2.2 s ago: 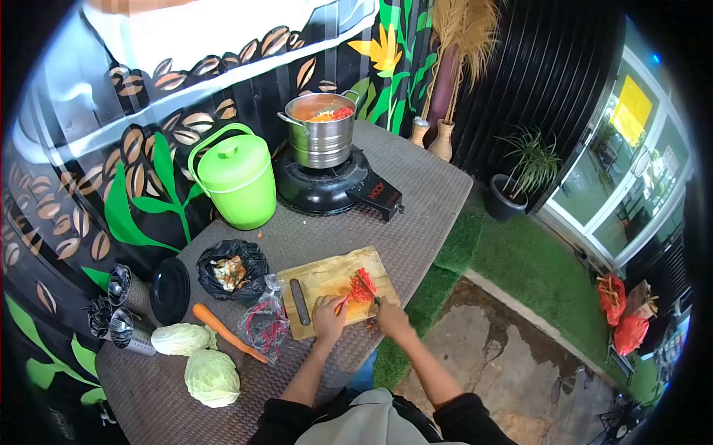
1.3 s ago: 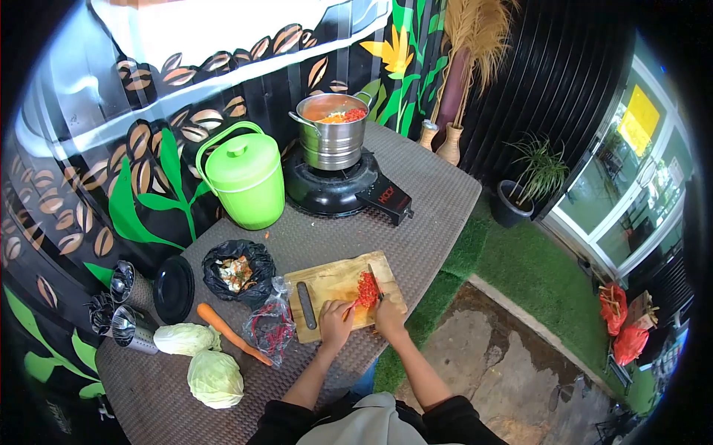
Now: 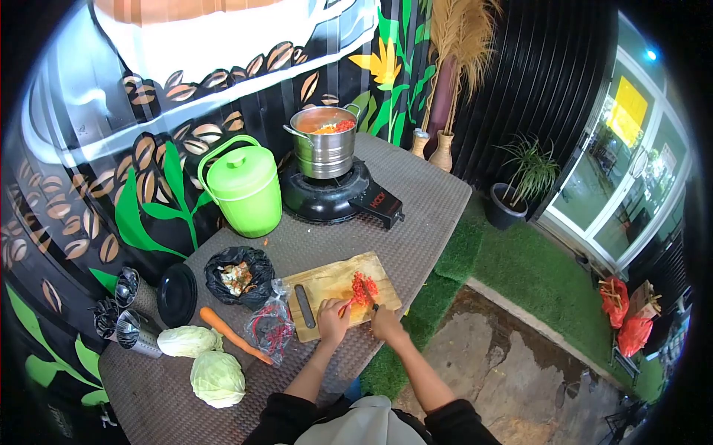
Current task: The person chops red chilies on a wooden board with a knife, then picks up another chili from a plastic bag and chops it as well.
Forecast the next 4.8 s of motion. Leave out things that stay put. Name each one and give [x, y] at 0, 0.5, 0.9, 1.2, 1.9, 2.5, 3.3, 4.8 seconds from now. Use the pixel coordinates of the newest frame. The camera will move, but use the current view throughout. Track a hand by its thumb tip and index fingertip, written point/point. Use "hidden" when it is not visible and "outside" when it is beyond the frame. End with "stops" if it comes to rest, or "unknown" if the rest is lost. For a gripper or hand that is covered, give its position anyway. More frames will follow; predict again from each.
black-handled kitchen knife: [370, 299] [362, 298] [365, 283] [357, 297] [359, 301] [357, 299] [356, 300] [369, 304]
right hand: [371, 310]/[381, 313] [363, 310]/[372, 311] [367, 296]/[374, 299] [359, 309]/[368, 308] [362, 311]/[370, 311] [359, 313]/[369, 311] [357, 312]/[366, 313] [377, 314]/[377, 326]

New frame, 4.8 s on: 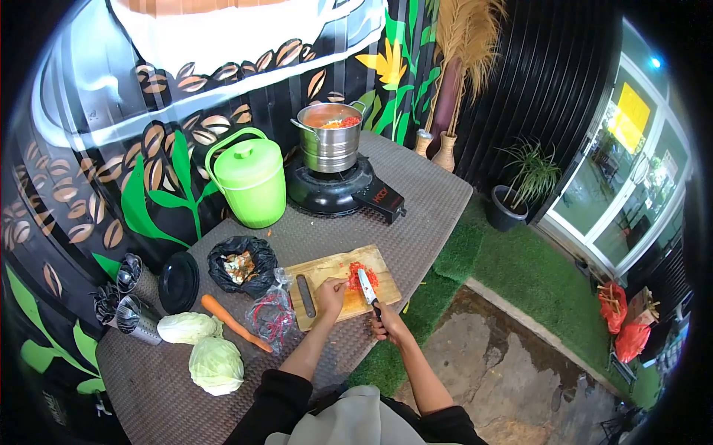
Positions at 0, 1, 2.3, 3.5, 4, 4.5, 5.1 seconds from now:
black-handled kitchen knife: [370, 294] [360, 293] [349, 290] [362, 293] [362, 298] [356, 296] [355, 292]
long red chili: [344, 285] [358, 295] [329, 292] [332, 296] [342, 297] stops
left hand: [348, 285]/[346, 280] [357, 297]/[356, 295] [322, 295]/[320, 291] [331, 301]/[328, 297] [341, 301]/[340, 296] stops
right hand: [378, 304]/[377, 316] [373, 310]/[381, 306] [362, 299]/[365, 307] [369, 305]/[376, 313] [365, 311]/[371, 313] [359, 310]/[368, 310] [358, 307]/[367, 309]

